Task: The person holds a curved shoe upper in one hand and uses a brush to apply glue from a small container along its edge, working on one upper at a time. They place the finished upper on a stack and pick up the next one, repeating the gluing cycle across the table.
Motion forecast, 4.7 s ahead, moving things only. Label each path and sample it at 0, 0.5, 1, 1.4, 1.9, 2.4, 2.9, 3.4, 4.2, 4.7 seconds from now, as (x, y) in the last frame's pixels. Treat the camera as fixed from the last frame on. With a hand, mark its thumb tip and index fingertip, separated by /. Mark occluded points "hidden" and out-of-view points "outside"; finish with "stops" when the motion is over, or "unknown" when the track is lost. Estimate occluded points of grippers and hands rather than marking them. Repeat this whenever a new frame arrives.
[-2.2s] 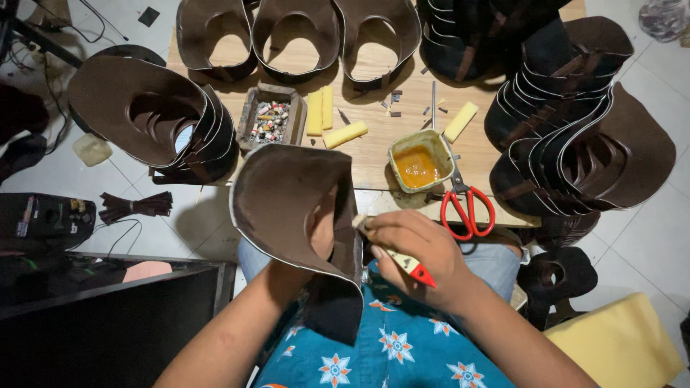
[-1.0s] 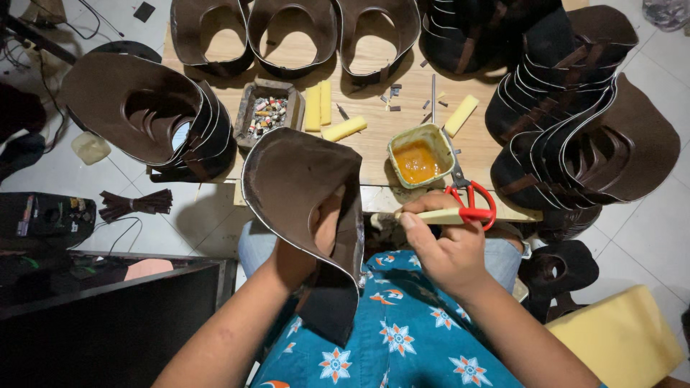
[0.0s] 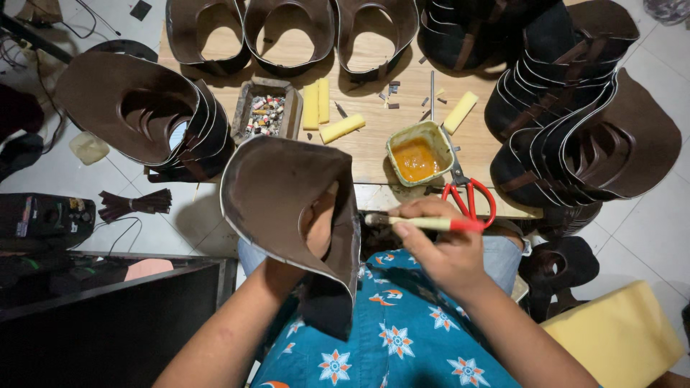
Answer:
black shoe upper with brown lining: (296, 218) (296, 233) (304, 202) (370, 223) (267, 195) (286, 209) (376, 198) (299, 176) (329, 182) (365, 125)
glue brush with red-tipped handle: (425, 222) (435, 210) (431, 205) (441, 196) (435, 201) (429, 206) (487, 156) (467, 163) stops
left hand: (336, 189)/(343, 179) (334, 200)/(338, 187) (335, 200)/(337, 188) (326, 187)/(331, 176) (340, 192)/(349, 194) (346, 197)/(356, 191) (322, 198)/(334, 191) (330, 198)/(332, 199) (391, 216)/(394, 208) (390, 219)/(383, 189)
right hand: (401, 230)/(405, 212) (412, 213)/(417, 199) (413, 217)/(413, 203) (427, 204)/(426, 196) (417, 209)/(420, 197) (408, 213)/(413, 195) (488, 150)/(489, 158) (486, 178)/(473, 186) (405, 253)/(415, 200) (427, 189)/(415, 157)

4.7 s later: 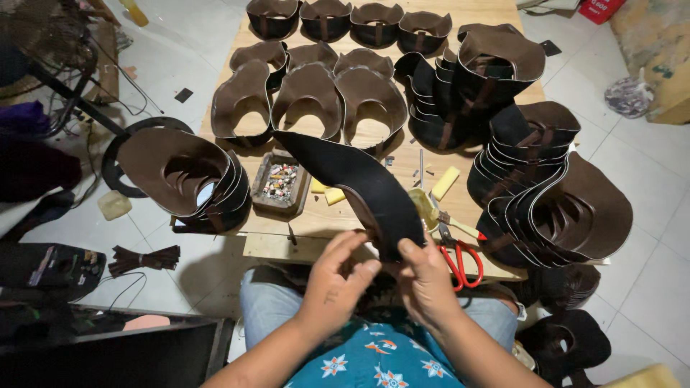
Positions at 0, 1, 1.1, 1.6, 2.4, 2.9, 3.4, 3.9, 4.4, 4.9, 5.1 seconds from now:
black shoe upper with brown lining: (361, 192) (249, 129) (248, 106) (255, 32) (259, 22) (259, 22) (259, 22) (259, 22) (259, 22) hidden hidden
black shoe upper with brown lining: (582, 209) (582, 209) (582, 209) (582, 209) (582, 209) (582, 209) (569, 213) (574, 205) (405, 204) (295, 229) (300, 230)
glue brush with red-tipped handle: (460, 225) (460, 225) (460, 225) (460, 225) (460, 225) (460, 225) (460, 225) (460, 225) (453, 227) (445, 229) (444, 229)
left hand: (374, 266)/(369, 240) (213, 150)/(228, 135) (199, 130)/(217, 123) (217, 12)/(230, 7) (312, 141)/(329, 147) (304, 223)/(311, 224) (310, 243)/(318, 244) (300, 249)/(310, 249) (334, 242)/(353, 231) (311, 253)/(310, 227) (317, 256)/(320, 239)
right hand: (403, 240)/(397, 216) (395, 165)/(405, 156) (390, 169)/(399, 146) (393, 173)/(400, 140) (393, 174)/(400, 145) (484, 159)/(505, 142) (529, 217)/(535, 218) (551, 214)/(556, 207) (415, 270)/(418, 256) (458, 227)/(439, 238) (451, 215)/(439, 227)

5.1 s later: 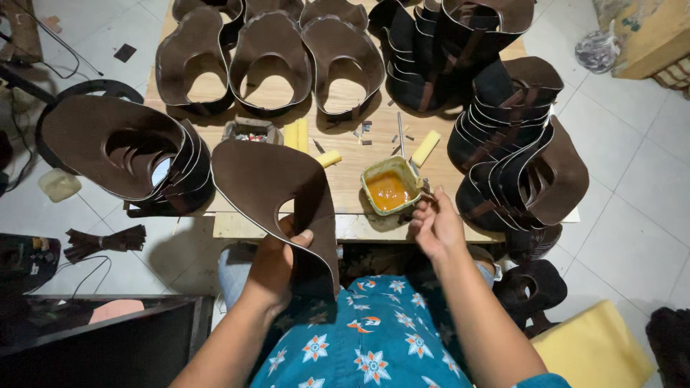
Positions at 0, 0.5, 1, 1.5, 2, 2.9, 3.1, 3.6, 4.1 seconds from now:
black shoe upper with brown lining: (284, 207) (288, 206) (310, 228) (276, 221) (305, 232) (328, 263) (327, 266) (305, 256) (363, 240)
glue brush with red-tipped handle: (431, 196) (441, 207) (401, 178) (439, 180) (390, 208) (380, 220) (389, 218) (377, 236) (390, 183)
left hand: (307, 237)/(308, 218) (296, 234)/(305, 224) (298, 236)/(309, 232) (299, 232)/(307, 232) (324, 224)/(333, 226) (328, 242)/(330, 227) (323, 233)/(326, 219) (318, 230)/(317, 207) (302, 222)/(302, 210)
right hand: (440, 183)/(428, 197) (450, 199)/(429, 201) (391, 182)/(398, 173) (420, 182)/(417, 179) (366, 218)/(363, 211) (363, 233)/(363, 224) (362, 232)/(362, 222) (361, 245)/(361, 235) (376, 191)/(385, 174)

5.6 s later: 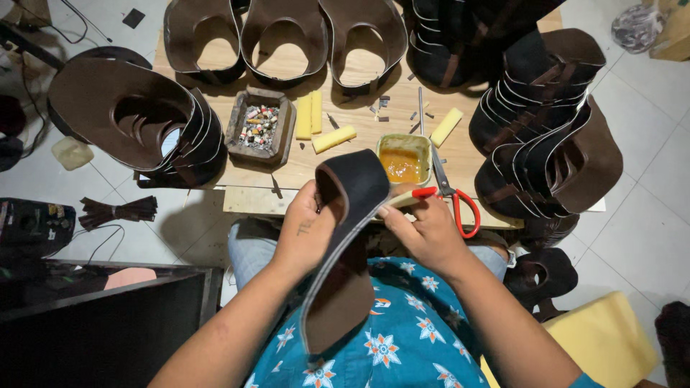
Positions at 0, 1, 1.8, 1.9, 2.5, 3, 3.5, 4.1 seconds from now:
black shoe upper with brown lining: (345, 246) (332, 258) (339, 246) (338, 243) (341, 227) (329, 221) stops
glue brush with red-tipped handle: (404, 199) (410, 215) (414, 209) (418, 207) (419, 159) (417, 151) (428, 185) (407, 182)
left hand: (343, 198)/(346, 184) (315, 202)/(322, 184) (290, 199)/(314, 187) (289, 196)/(312, 182) (336, 221)/(341, 208) (334, 217)/(332, 198) (348, 207)/(342, 191) (347, 212)/(344, 198)
right hand: (384, 211)/(382, 202) (393, 224)/(393, 209) (395, 216)/(392, 207) (395, 214)/(392, 205) (407, 163)/(414, 156) (406, 159)/(411, 147) (408, 193)/(408, 178) (391, 189)/(387, 175)

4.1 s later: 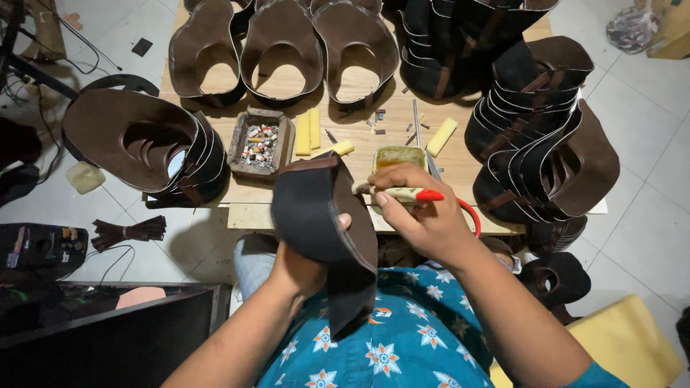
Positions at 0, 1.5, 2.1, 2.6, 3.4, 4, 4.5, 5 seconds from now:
black shoe upper with brown lining: (327, 235) (305, 246) (291, 253) (315, 234) (321, 277) (328, 288) (320, 283) (325, 280)
glue brush with red-tipped handle: (399, 193) (427, 221) (433, 222) (407, 165) (444, 184) (439, 192) (436, 193) (436, 187)
left hand: (344, 224)/(342, 211) (343, 230)/(356, 230) (330, 224)/(342, 221) (280, 213)/(279, 168) (340, 219)/(359, 223) (350, 231)/(368, 221) (339, 225)/(357, 218) (355, 228)/(368, 220)
right hand: (384, 201)/(380, 187) (408, 226)/(404, 215) (412, 224)/(408, 213) (400, 173)/(407, 163) (430, 190)/(426, 179) (416, 197)/(415, 186) (418, 198)/(417, 188) (419, 193)/(419, 183)

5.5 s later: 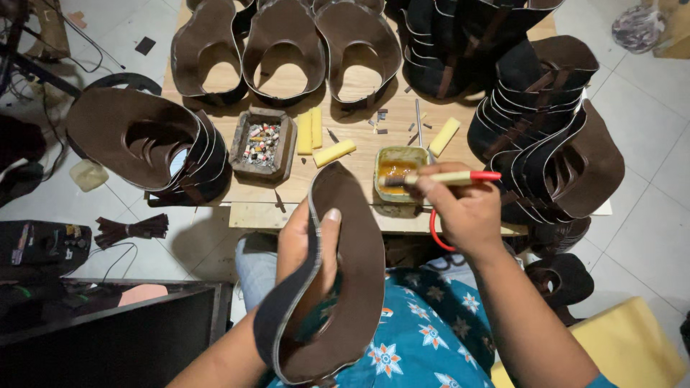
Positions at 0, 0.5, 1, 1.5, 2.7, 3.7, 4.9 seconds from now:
black shoe upper with brown lining: (329, 278) (340, 283) (314, 254) (321, 267) (320, 266) (306, 249) (316, 260)
glue brush with red-tipped handle: (442, 178) (401, 169) (445, 178) (441, 189) (432, 193) (440, 168) (425, 204)
left hand: (343, 213)/(346, 190) (349, 247)/(348, 193) (338, 217)/(342, 197) (355, 228)/(364, 204) (351, 225)/(358, 221) (336, 224)/(340, 224) (350, 236)/(351, 220)
right hand: (427, 183)/(423, 174) (390, 179)/(398, 168) (429, 179)/(430, 176) (426, 194)/(424, 184) (415, 200)/(412, 184) (425, 168)/(427, 168) (409, 209)/(405, 201)

